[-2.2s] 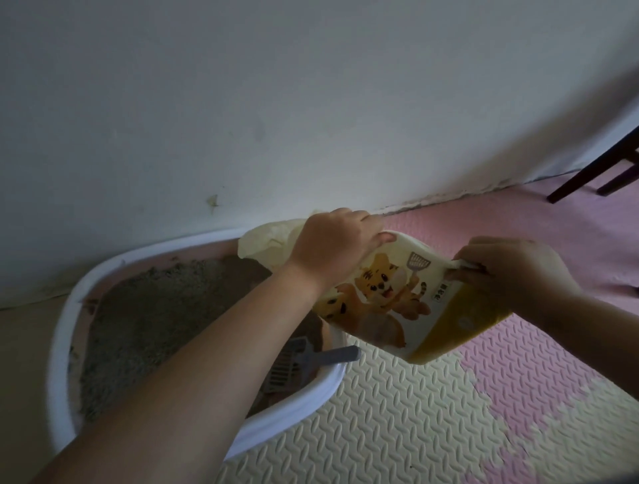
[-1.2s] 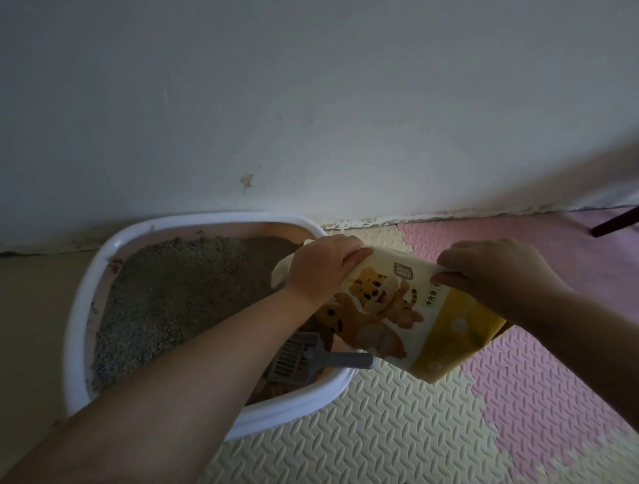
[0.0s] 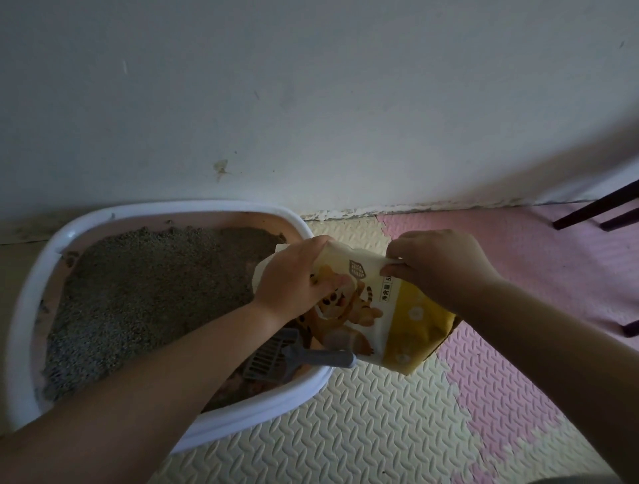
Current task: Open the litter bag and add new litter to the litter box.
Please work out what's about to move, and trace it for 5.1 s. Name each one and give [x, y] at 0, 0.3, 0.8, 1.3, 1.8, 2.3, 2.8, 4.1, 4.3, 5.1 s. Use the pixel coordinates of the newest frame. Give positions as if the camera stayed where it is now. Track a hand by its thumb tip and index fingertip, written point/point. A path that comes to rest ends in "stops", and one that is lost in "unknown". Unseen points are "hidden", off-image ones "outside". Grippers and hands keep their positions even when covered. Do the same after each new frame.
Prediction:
yellow and cream cat litter bag: [359, 304] [355, 304] [353, 305] [360, 305] [376, 313] [371, 318] [373, 313] [354, 307] stops
left hand: [348, 273]/[331, 239] [338, 270]/[322, 245] [335, 270]/[317, 245] [355, 264]/[346, 248] [395, 271]/[378, 267] [385, 275]/[367, 267] [355, 219]/[361, 220] [312, 264]/[299, 213] [305, 273]/[302, 210] [351, 238]/[353, 199]
right hand: [376, 259]/[385, 255] [366, 264]/[380, 257] [356, 260]/[378, 255] [394, 275]/[408, 269] [427, 302]/[432, 290] [391, 283]/[392, 279] [392, 279]/[397, 278] [377, 272]/[375, 270] [381, 272]/[377, 270] [345, 249]/[350, 253]

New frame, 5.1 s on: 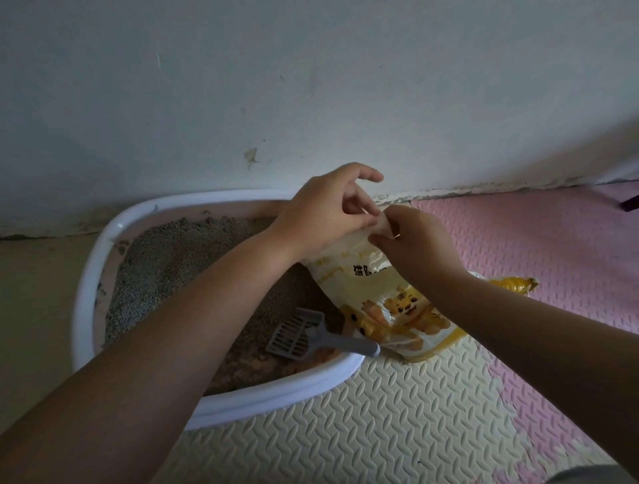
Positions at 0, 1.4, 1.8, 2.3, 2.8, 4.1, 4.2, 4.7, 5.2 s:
yellow and cream cat litter bag: [384, 291] [399, 282] [401, 276] [419, 274] [459, 288] [526, 300] [534, 288] [485, 184] [468, 180]
left hand: [379, 219]/[381, 178] [311, 239]/[300, 195] [322, 230]/[310, 184] [346, 212]/[336, 169] [404, 205]/[399, 162] [525, 185]/[532, 105] [533, 177]/[548, 94] [477, 117]/[490, 51] [463, 129]/[453, 97]
right hand: [373, 233]/[379, 236] [437, 245]/[430, 242] [455, 230]/[452, 230] [499, 220]/[499, 219] [586, 240]/[582, 232] outside outside [599, 156]/[615, 134] [532, 170]/[564, 155]

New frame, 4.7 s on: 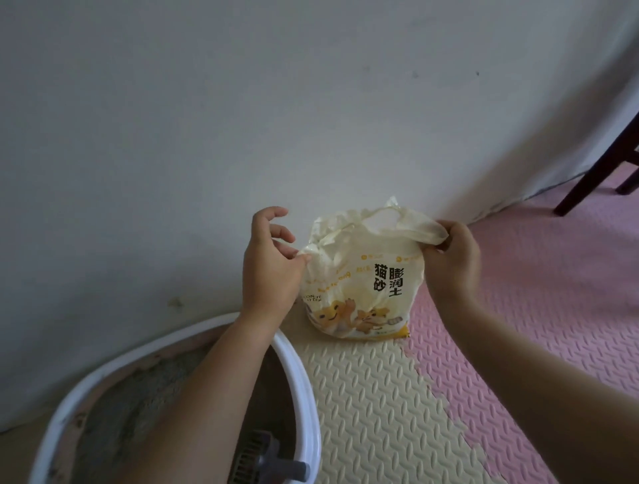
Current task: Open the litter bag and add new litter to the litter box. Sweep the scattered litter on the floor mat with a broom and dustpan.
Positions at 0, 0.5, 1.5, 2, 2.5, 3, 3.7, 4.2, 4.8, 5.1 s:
yellow and cream cat litter bag: [363, 276] [355, 272] [350, 284] stops
left hand: [305, 251]/[285, 213] [312, 252]/[297, 230] unknown
right hand: [423, 243]/[424, 226] [386, 261]/[416, 236] unknown

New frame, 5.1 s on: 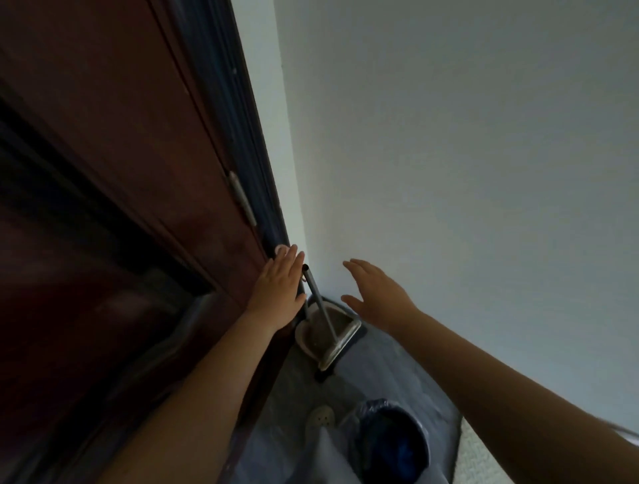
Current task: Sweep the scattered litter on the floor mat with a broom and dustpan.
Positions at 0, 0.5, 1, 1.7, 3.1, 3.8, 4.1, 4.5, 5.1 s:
long-handled broom: [323, 317] [323, 317] [331, 338] [408, 344] outside outside outside outside outside
pink long-handled dustpan: [321, 332] [321, 332] [317, 330] [349, 338] outside outside outside stops
left hand: [308, 290]/[300, 248] [300, 276]/[299, 242] [292, 279]/[302, 255] [365, 294]/[364, 288] outside outside outside outside outside
right hand: [341, 293]/[345, 257] [308, 279]/[313, 252] [321, 282]/[319, 277] [459, 326]/[450, 316] outside outside outside outside outside

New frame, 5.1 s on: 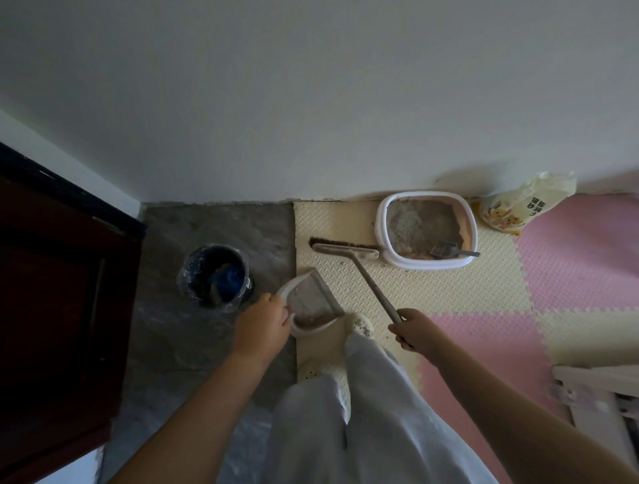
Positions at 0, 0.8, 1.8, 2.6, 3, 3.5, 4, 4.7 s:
long-handled broom: [369, 279] [373, 221] [382, 248] [418, 314] [437, 314] [399, 285] [418, 325] [472, 379]
pink long-handled dustpan: [310, 303] [337, 248] [354, 284] [382, 314] [382, 335] [383, 346] [384, 374] [404, 422]
left hand: [291, 307]/[282, 305] [319, 306]/[313, 299] [320, 307]/[316, 300] [332, 337]/[326, 335] [334, 364]/[328, 367] [343, 374]/[337, 381] [341, 397]/[339, 413] [358, 441]/[353, 445]
right hand: [393, 330]/[395, 327] [404, 253]/[406, 255] [414, 284]/[412, 274] [462, 367]/[450, 352] [484, 347]/[478, 355] [433, 311]/[426, 317] [472, 360]/[459, 354] [541, 438]/[530, 422]

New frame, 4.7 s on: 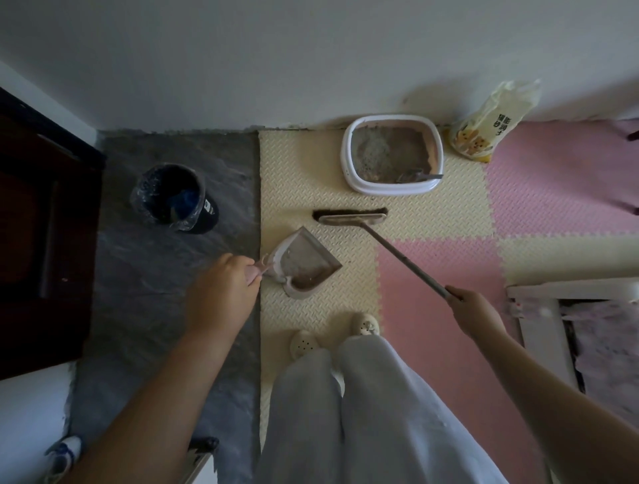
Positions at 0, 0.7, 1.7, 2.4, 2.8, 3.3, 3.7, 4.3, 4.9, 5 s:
long-handled broom: [394, 251] [450, 237] [428, 253] [385, 235] [408, 252] [356, 202] [358, 214] [406, 247] [399, 232] [397, 235]
pink long-handled dustpan: [304, 262] [356, 247] [332, 272] [330, 271] [324, 280] [320, 271] [316, 263] [323, 268] [324, 258] [321, 258]
left hand: [255, 276]/[251, 280] [300, 269]/[297, 278] [269, 311]/[262, 322] [282, 308]/[275, 317] [271, 316]/[262, 320] [269, 321]/[270, 316] [272, 320]/[270, 308] [276, 305]/[269, 304] [274, 287]/[269, 282] [273, 278]/[268, 279]
right hand: [449, 294]/[445, 286] [458, 271]/[452, 267] [481, 277]/[473, 277] [432, 267]/[420, 260] [474, 267]/[466, 267] [394, 220]/[389, 224] [411, 238]/[402, 236] [479, 274]/[470, 269] [434, 268]/[435, 266] [432, 274]/[428, 272]

